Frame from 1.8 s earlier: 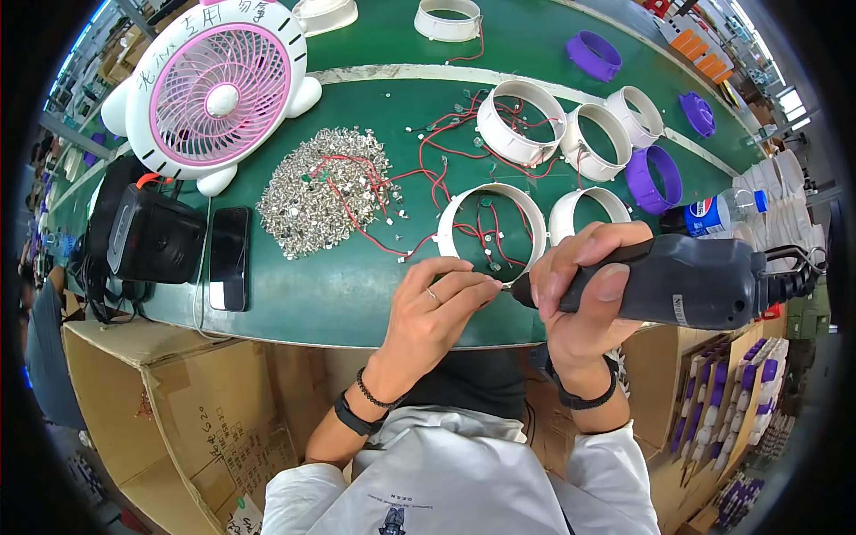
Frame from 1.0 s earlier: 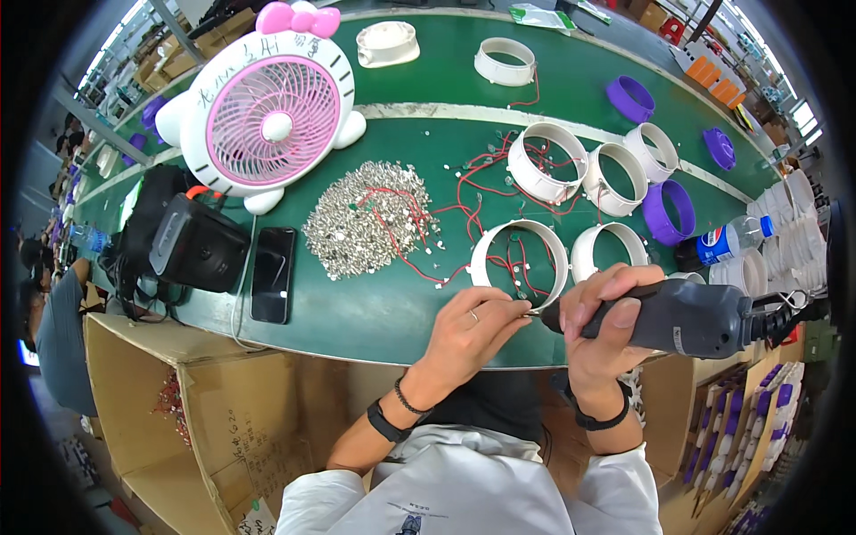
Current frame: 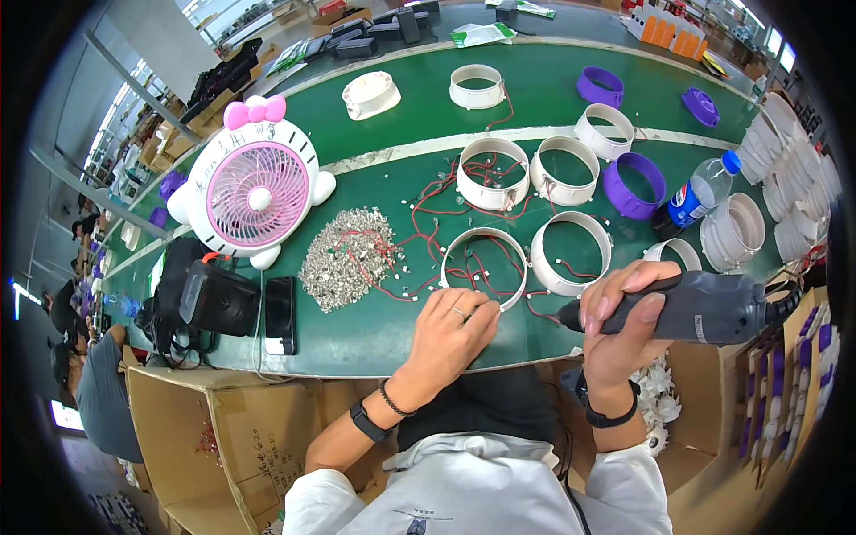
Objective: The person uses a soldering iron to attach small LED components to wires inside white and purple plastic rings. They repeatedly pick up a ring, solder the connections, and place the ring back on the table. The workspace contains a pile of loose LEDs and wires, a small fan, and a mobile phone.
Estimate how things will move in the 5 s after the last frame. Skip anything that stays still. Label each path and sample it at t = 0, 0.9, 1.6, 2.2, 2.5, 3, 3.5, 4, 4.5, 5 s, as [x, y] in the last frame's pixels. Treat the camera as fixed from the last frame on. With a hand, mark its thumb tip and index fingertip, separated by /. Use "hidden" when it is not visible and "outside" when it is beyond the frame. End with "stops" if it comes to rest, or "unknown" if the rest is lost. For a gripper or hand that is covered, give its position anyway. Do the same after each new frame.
dark gray electric screwdriver: [675, 308] [720, 326] [734, 312] [618, 285] [594, 275] [591, 275] [582, 273] [574, 278] [582, 298] [564, 290]
white plastic ring: [483, 270] [449, 116] [483, 89] stops
white plastic ring: [476, 87] [476, 87] [507, 71] [492, 293] [501, 290] stops
left hand: [492, 320]/[497, 309] [434, 141]/[436, 124] [521, 85]/[510, 77] [489, 359]/[490, 311] [511, 337]/[509, 318] [514, 329]/[511, 317] [514, 331]/[512, 316] [516, 331]/[515, 315] [503, 332]/[499, 323] [501, 334]/[502, 323]
right hand: [657, 302]/[634, 277] [711, 333]/[687, 294] [726, 317]/[707, 295] [569, 290]/[566, 271] [547, 285]/[555, 259] [556, 283]/[564, 260] [573, 273]/[559, 264] [536, 283]/[550, 271] [558, 322]/[559, 276] [548, 293]/[540, 275]

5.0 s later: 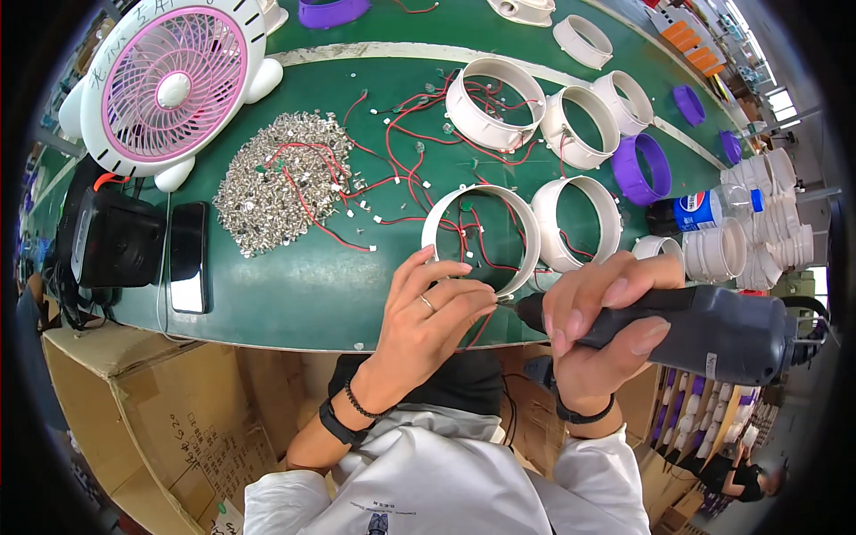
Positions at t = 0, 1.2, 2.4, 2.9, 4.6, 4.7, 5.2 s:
dark gray electric screwdriver: [669, 329] [715, 341] [733, 363] [736, 347] [719, 334] [709, 323] [684, 315]
white plastic ring: [480, 241] [482, 235] [509, 245] [569, 180] [659, 65] stops
purple plastic ring: [333, 9] [333, 9] [333, 9] [333, 9] [504, 249] [502, 249] [487, 245]
left hand: [483, 311]/[489, 299] [492, 302]/[497, 292] [481, 201]/[484, 129] [469, 245]/[483, 220] [473, 317]/[474, 279] [500, 318]/[507, 294] [496, 309]/[501, 294]
right hand: [665, 339]/[614, 283] [737, 353]/[676, 284] [744, 369]/[715, 323] [741, 347]/[713, 307] [700, 341]/[672, 298] [680, 328]/[648, 283] [638, 312]/[612, 277]

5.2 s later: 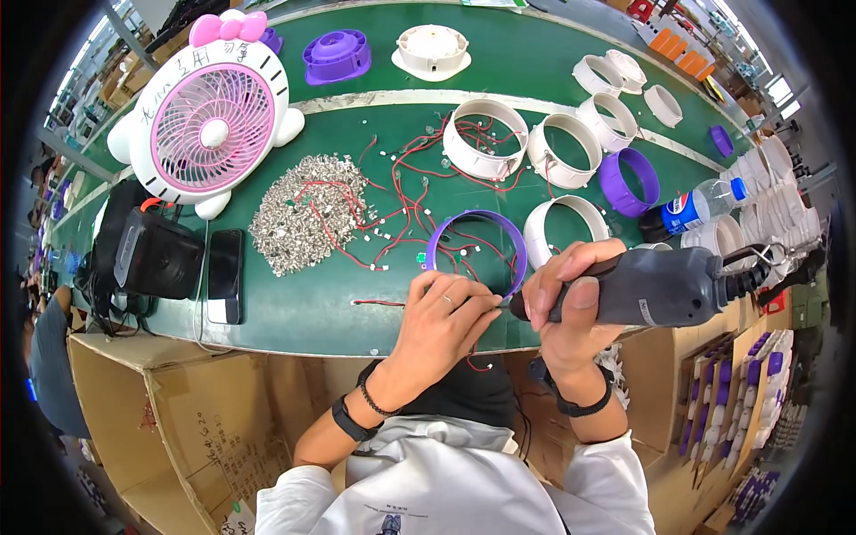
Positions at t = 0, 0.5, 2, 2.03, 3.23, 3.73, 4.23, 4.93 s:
dark gray electric screwdriver: [635, 289] [632, 303] [606, 300] [605, 299] [700, 327] [717, 329] [716, 329] [718, 317]
purple plastic ring: [476, 257] [476, 255] [476, 257] [476, 257] [480, 253] [493, 261] [508, 247] [473, 34]
left hand: [493, 316]/[496, 301] [495, 314]/[495, 302] [471, 316]/[477, 301] [472, 316]/[477, 302] [478, 320]/[492, 303] [426, 171]/[437, 139] [468, 297]/[488, 269] [360, 80]/[364, 68]
right hand: [582, 285]/[570, 267] [581, 300]/[573, 275] [559, 302]/[549, 269] [554, 302]/[547, 270] [701, 329]/[659, 291] [719, 328]/[686, 294] [714, 327]/[686, 294] [721, 316]/[693, 288]

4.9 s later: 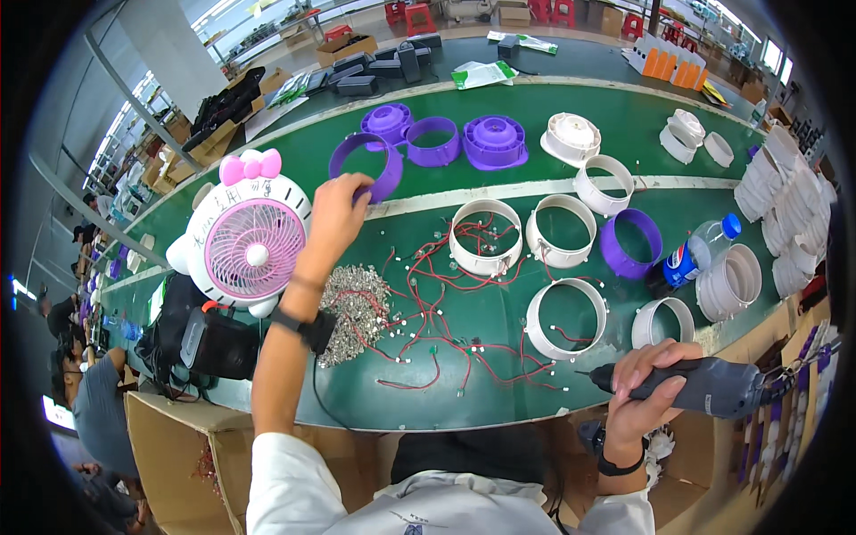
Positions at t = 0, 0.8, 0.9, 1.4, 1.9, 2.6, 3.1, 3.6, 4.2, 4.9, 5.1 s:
dark gray electric screwdriver: [686, 384] [611, 369] [601, 359] [565, 327] [561, 326] [566, 349] [549, 349] [548, 359] [609, 366] [653, 373] [675, 376]
purple plastic ring: [365, 169] [453, 333] [453, 332] [460, 329] [462, 328] [460, 332] [464, 329] [465, 330] [463, 333] [460, 333] [468, 328]
left hand: [369, 199]/[371, 188] [478, 374]/[480, 356] [484, 373]/[483, 356] [497, 368]/[494, 356] [497, 368]/[494, 355] [452, 351]/[448, 332] [485, 372]/[486, 362] [488, 374]/[488, 363] [455, 357]/[449, 342] [463, 361]/[465, 344] [387, 320]/[368, 288]
right hand: [681, 387]/[665, 357] [584, 370]/[576, 341] [574, 359]/[563, 335] [524, 324]/[527, 312] [517, 323]/[523, 319] [524, 346]/[526, 328] [508, 347]/[514, 328] [495, 354]/[513, 341] [588, 368]/[581, 328] [637, 373]/[623, 341] [663, 374]/[647, 343]

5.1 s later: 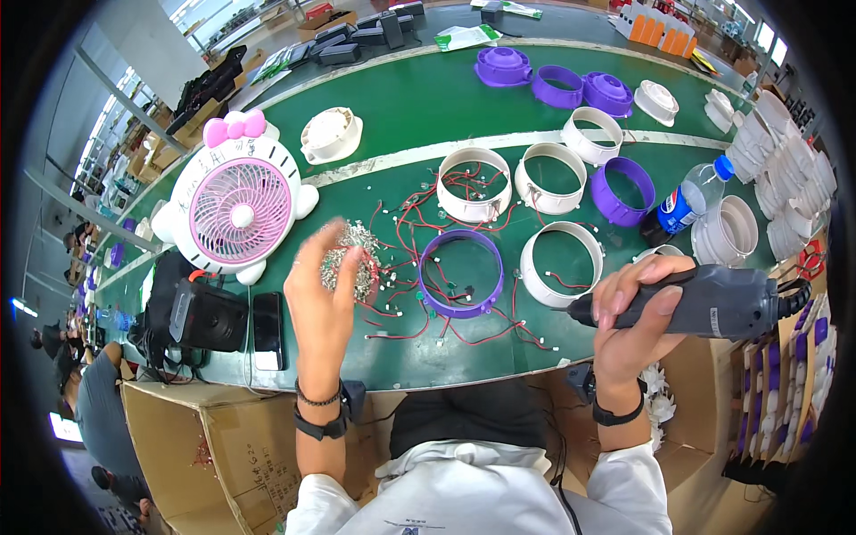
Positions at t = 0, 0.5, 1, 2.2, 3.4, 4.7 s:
dark gray electric screwdriver: [685, 302] [707, 312] [705, 301] [560, 273] [575, 291] [508, 298]
purple plastic ring: [460, 273] [459, 199] [466, 92] stops
white plastic ring: [473, 183] [473, 183] [472, 184] [473, 280] [467, 277] [464, 280]
left hand: [375, 268]/[354, 235] [439, 247]/[445, 234] [493, 215]/[487, 197] [490, 327]/[490, 314] [488, 323]/[481, 311] [464, 331]/[463, 318]
right hand: [673, 296]/[651, 271] [697, 311]/[674, 281] [696, 296]/[674, 274] [517, 274]/[518, 262] [543, 288]/[540, 262] [438, 305]/[469, 288]

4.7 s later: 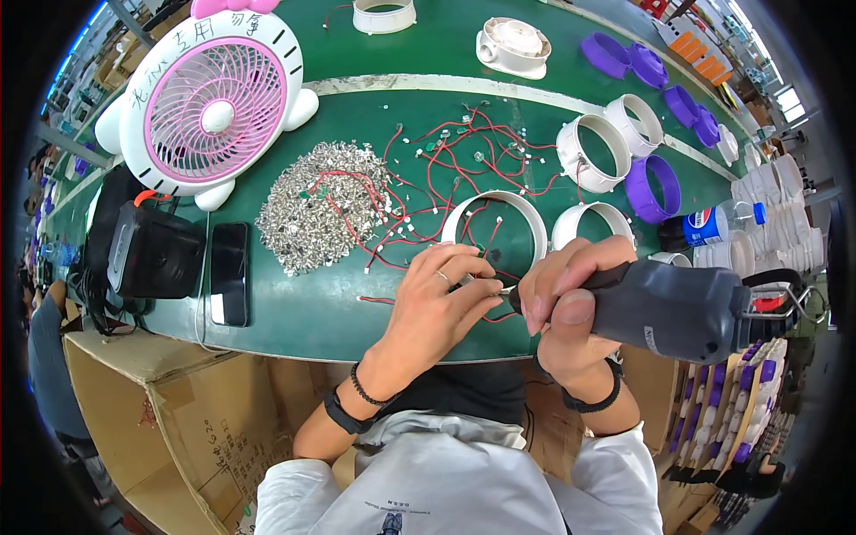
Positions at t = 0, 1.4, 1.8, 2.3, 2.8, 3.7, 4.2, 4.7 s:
dark gray electric screwdriver: [642, 305] [735, 343] [728, 342] [732, 348] [740, 362] [740, 363] [735, 316] [678, 226]
white plastic ring: [494, 241] [507, 221] [505, 219] [505, 213] [455, 34] [482, 32] stops
white plastic ring: [384, 13] [384, 13] [384, 13] [384, 13] [384, 13] [533, 187] [530, 222] [504, 208]
left hand: [490, 302]/[493, 288] [489, 269]/[502, 255] [485, 271]/[496, 258] [465, 221]/[471, 181] [435, 61]/[435, 52] [434, 195]/[438, 178] [480, 268]/[493, 250] [507, 271]/[510, 256]
right hand: [563, 300]/[568, 271] [731, 338]/[703, 304] [722, 337]/[700, 305] [726, 339]/[710, 309] [738, 366]/[719, 327] [742, 370]/[721, 333] [720, 317]/[690, 280] [619, 209]/[613, 202]

